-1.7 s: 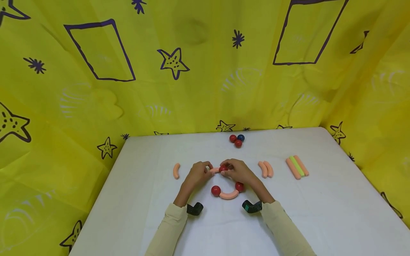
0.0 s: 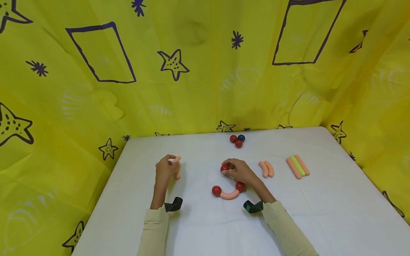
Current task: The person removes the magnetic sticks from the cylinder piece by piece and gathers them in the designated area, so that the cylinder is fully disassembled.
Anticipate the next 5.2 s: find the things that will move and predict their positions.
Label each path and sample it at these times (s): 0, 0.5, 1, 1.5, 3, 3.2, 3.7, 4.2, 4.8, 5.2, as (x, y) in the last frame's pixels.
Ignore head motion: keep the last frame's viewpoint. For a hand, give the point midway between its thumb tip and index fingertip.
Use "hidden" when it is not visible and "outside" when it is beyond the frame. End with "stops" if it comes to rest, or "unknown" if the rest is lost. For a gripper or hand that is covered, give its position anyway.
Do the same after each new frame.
curved peach magnetic stick: (176, 161) (171, 167) (173, 170) stops
left hand: (181, 159) (173, 167) (175, 167) (173, 168) (223, 169) (226, 169) (230, 170) (230, 172) (230, 171) (226, 168)
right hand: (225, 169) (226, 169) (226, 169) (226, 169) (234, 172) stops

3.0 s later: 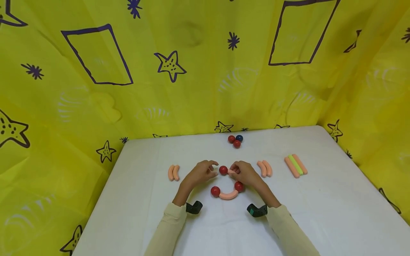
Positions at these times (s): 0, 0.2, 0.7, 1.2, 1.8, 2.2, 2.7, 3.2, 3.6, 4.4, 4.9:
red magnetic ball: (223, 171) (223, 171) (223, 170) (223, 169) (223, 169) (219, 167) (219, 162) (222, 150) (225, 145) stops
left hand: (221, 170) (225, 170) (228, 171) (228, 172) (228, 171) (224, 168) (224, 164) (225, 152) (228, 147) stops

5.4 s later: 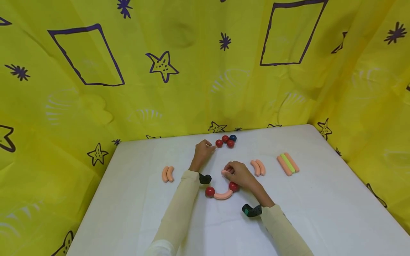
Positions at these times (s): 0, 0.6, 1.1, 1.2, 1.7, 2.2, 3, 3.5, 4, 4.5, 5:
curved peach magnetic stick: (226, 173) (226, 174) (228, 175) (228, 174) (221, 173) (218, 174) (216, 173) (214, 174) (199, 169) (165, 163) (159, 173)
red magnetic ball: (234, 186) (234, 186) (234, 184) (234, 184) (233, 179) (227, 174) (225, 172) stops
curved peach magnetic stick: (224, 196) (224, 196) (223, 196) (223, 196) (230, 194) (234, 187) stops
red magnetic ball: (210, 192) (210, 192) (210, 192) (210, 191) (218, 198) (228, 198) (228, 196) stops
left hand: (216, 147) (217, 158) (217, 167) (218, 167) (219, 167) (222, 173) (221, 175) (220, 176) (206, 168) (171, 161) (160, 169)
right hand: (227, 173) (231, 174) (233, 181) (233, 181) (231, 178) (228, 175) stops

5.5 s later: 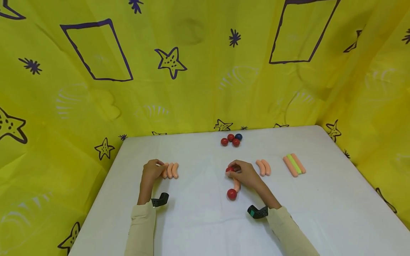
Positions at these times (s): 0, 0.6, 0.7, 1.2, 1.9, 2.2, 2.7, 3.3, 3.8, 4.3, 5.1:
red magnetic ball: (229, 171) (229, 170) (229, 170) (230, 171) (230, 172) (230, 172) (238, 167) stops
red magnetic ball: (232, 194) (231, 194) (232, 194) (232, 194) (232, 194) (232, 195) (223, 182) (221, 180) (221, 180) (211, 173) (208, 167)
left hand: (167, 166) (166, 166) (166, 166) (168, 159) (222, 183) (231, 191) (227, 184) (226, 181) (226, 181) (217, 175) (213, 168)
right hand: (231, 172) (231, 171) (231, 171) (233, 171) (240, 176) (237, 188) (232, 183) stops

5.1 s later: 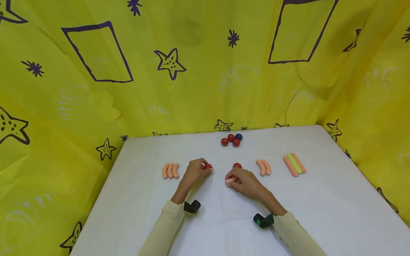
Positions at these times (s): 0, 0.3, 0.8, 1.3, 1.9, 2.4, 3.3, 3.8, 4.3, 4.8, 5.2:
red magnetic ball: (237, 166) (237, 166) (237, 166) (237, 166) (237, 166) (237, 166) (232, 166) (225, 171) (225, 170) (217, 164) (218, 163)
curved peach magnetic stick: (230, 181) (230, 180) (230, 181) (231, 180) (231, 180) (230, 180) (232, 179) (231, 170) stops
red magnetic ball: (208, 167) (209, 155) (214, 143) stops
left hand: (213, 168) (214, 156) (218, 143) (220, 142) (220, 143) (218, 143) (219, 154) (228, 166) (230, 171) (224, 165) (222, 164)
right hand: (230, 182) (230, 182) (230, 182) (230, 182) (230, 182) (229, 181) (237, 168) (232, 170) (234, 172) stops

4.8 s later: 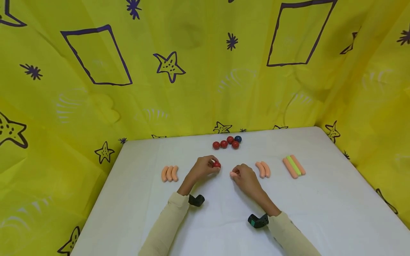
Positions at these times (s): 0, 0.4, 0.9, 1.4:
red magnetic ball: (217, 166) (217, 165) (208, 152) (208, 146)
left hand: (223, 167) (222, 166) (212, 152) (212, 146)

